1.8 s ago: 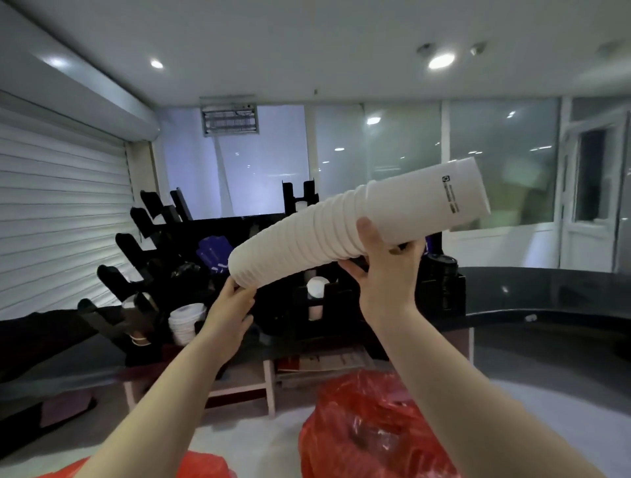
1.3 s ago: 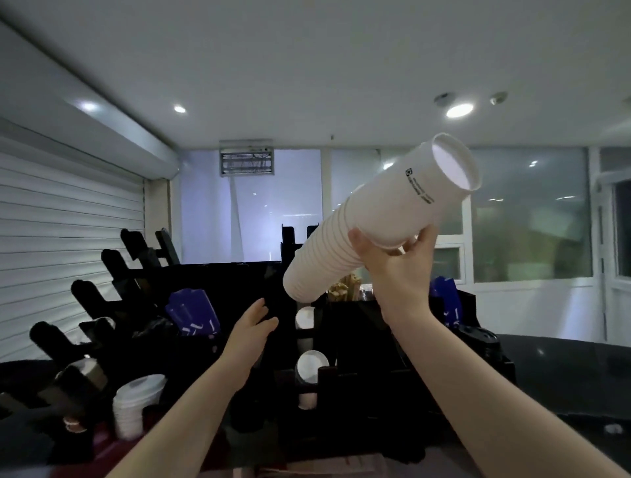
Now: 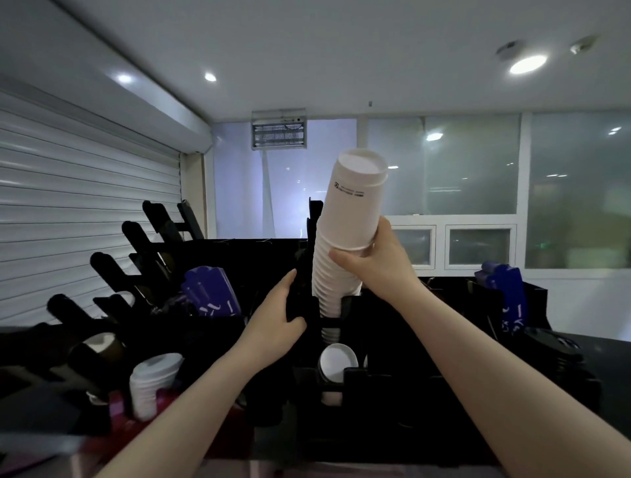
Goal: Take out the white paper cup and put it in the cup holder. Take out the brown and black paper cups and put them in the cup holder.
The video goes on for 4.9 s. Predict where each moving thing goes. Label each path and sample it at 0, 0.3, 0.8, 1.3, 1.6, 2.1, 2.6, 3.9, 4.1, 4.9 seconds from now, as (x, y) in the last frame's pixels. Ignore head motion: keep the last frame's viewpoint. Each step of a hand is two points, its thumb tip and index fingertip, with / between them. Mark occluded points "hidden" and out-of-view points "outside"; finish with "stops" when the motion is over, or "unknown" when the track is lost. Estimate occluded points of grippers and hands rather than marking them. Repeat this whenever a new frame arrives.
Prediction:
stack of white paper cups: (345, 232) (329, 277) stops
left hand: (300, 320)/(294, 267) (295, 373)/(301, 315) outside outside outside outside outside outside outside outside
right hand: (331, 252)/(359, 216) (371, 340)/(373, 302) outside outside outside outside outside outside outside outside

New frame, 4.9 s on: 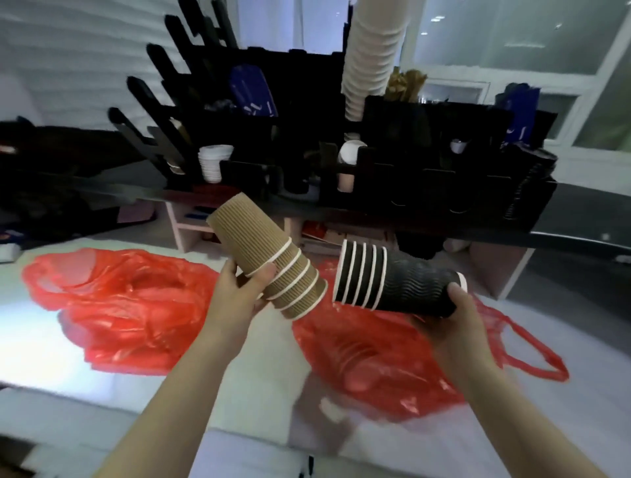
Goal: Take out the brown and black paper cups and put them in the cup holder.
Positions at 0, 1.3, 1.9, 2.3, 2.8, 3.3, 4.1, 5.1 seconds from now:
stack of ribbed brown paper cups: (266, 256) (76, 75) (96, 75) (104, 80) (110, 53) (154, 93) (163, 102) (165, 106)
stack of black paper cups: (396, 282) (123, 15) (151, 66) (156, 84) hidden hidden (162, 82) (162, 82)
left hand: (272, 268)/(263, 250) (58, 71)/(48, 55) (78, 76)/(61, 53) (84, 78)/(71, 59) (87, 62)/(85, 31) (128, 106)/(124, 56) (129, 104)/(151, 122) (115, 96)/(164, 116)
right hand: (443, 287)/(429, 277) (133, 4)/outside (139, 61)/(149, 32) (155, 91)/(158, 82) (49, 21)/outside (104, 73)/(96, 28) (116, 72)/(126, 42) (122, 77)/(130, 50)

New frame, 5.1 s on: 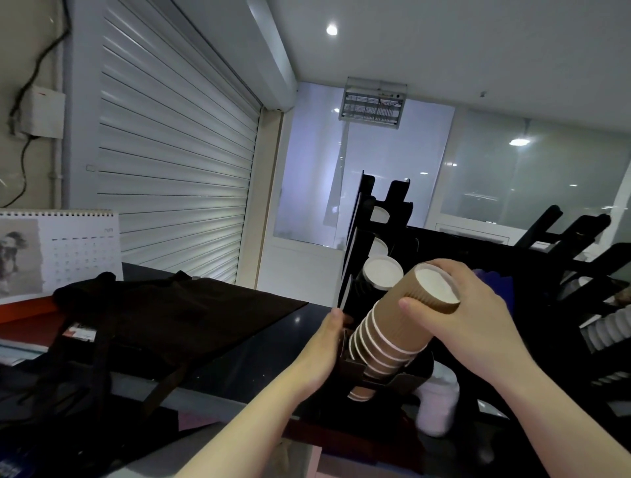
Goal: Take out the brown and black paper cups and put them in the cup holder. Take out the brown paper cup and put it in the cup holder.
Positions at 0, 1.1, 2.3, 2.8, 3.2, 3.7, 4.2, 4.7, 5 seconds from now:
stack of ribbed brown paper cups: (399, 321) (375, 338) (369, 340) stops
left hand: (335, 305)/(356, 315) (306, 346)/(319, 327) outside outside outside outside outside outside outside
right hand: (402, 304)/(417, 266) (363, 346)/(386, 290) outside outside outside outside outside outside outside

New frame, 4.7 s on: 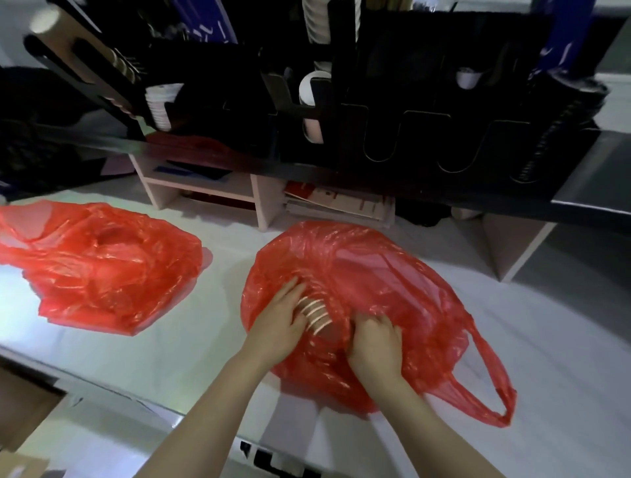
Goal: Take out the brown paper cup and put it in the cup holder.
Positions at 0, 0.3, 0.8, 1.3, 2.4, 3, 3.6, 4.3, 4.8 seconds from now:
stack of smooth brown paper cups: (314, 313) (357, 302) (404, 283) (395, 264) (426, 246) (148, 123) outside outside outside
red plastic bag with loop handle: (355, 306) (367, 327) (349, 317) (355, 325) (363, 321) (299, 299) hidden hidden hidden
left hand: (299, 311)/(305, 277) (282, 287)/(290, 255) (294, 263)/(299, 240) (275, 209)/(306, 216) (331, 240)/(337, 235) (67, 106)/(119, 108) outside outside outside
right hand: (354, 328)/(348, 321) (408, 302)/(397, 310) (482, 298)/(462, 304) (446, 317)/(443, 305) (482, 303)/(476, 289) (228, 163)/(195, 147) outside outside outside

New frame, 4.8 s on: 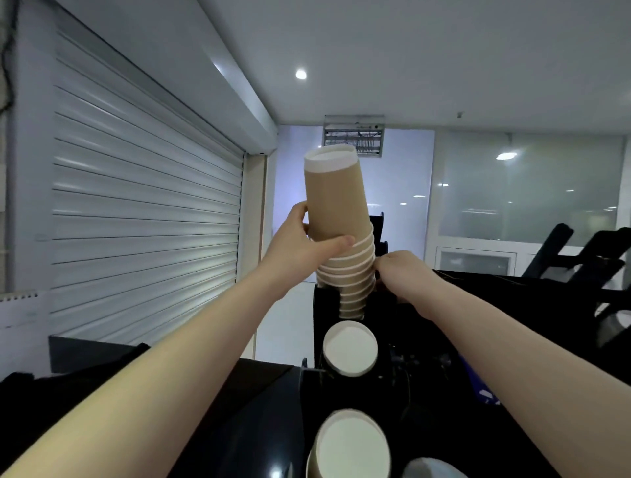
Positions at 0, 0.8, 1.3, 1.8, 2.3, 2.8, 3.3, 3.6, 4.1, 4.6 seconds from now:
stack of smooth brown paper cups: (341, 227) (348, 263) (351, 263) (353, 264) (349, 261) (354, 255) (366, 219) (378, 186) (366, 190) (356, 209)
left hand: (352, 240)/(325, 206) (353, 296)/(338, 256) (330, 258)/(338, 299) (328, 265)/(329, 302) (324, 265)/(331, 304) (330, 259)/(333, 302) (336, 215)/(352, 249) (350, 194)/(359, 217) (369, 280)/(333, 221) (371, 283)/(323, 223)
right hand: (379, 267)/(374, 274) (380, 270)/(360, 266) (377, 287)/(370, 286) (368, 280)/(362, 287) (369, 275)/(362, 287) (372, 261)/(370, 297) (393, 221)/(379, 245) (383, 215)/(385, 181) (351, 198)/(380, 167) (346, 213)/(370, 190)

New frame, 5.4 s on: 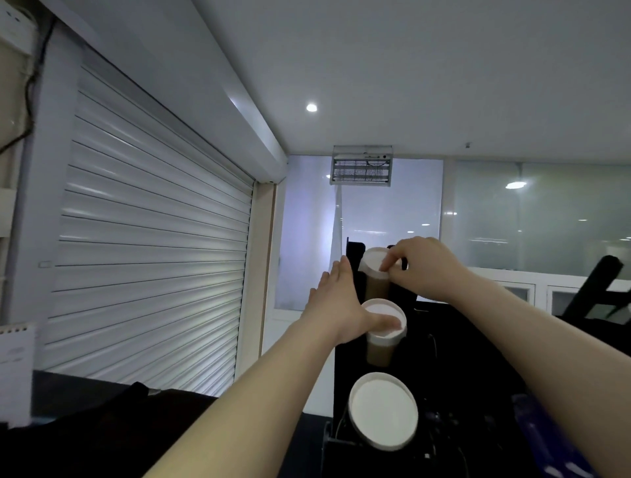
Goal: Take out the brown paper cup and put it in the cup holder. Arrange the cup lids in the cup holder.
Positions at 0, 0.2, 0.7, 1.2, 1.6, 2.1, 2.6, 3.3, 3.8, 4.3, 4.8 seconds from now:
left hand: (398, 322)/(342, 253) (392, 296)/(343, 253) (349, 300)/(338, 268) (364, 436)/(359, 351) outside outside outside outside outside outside outside
right hand: (393, 269)/(380, 273) (386, 269)/(373, 269) (380, 329)/(387, 333) outside/(378, 413) outside/(404, 471) outside outside outside outside outside outside

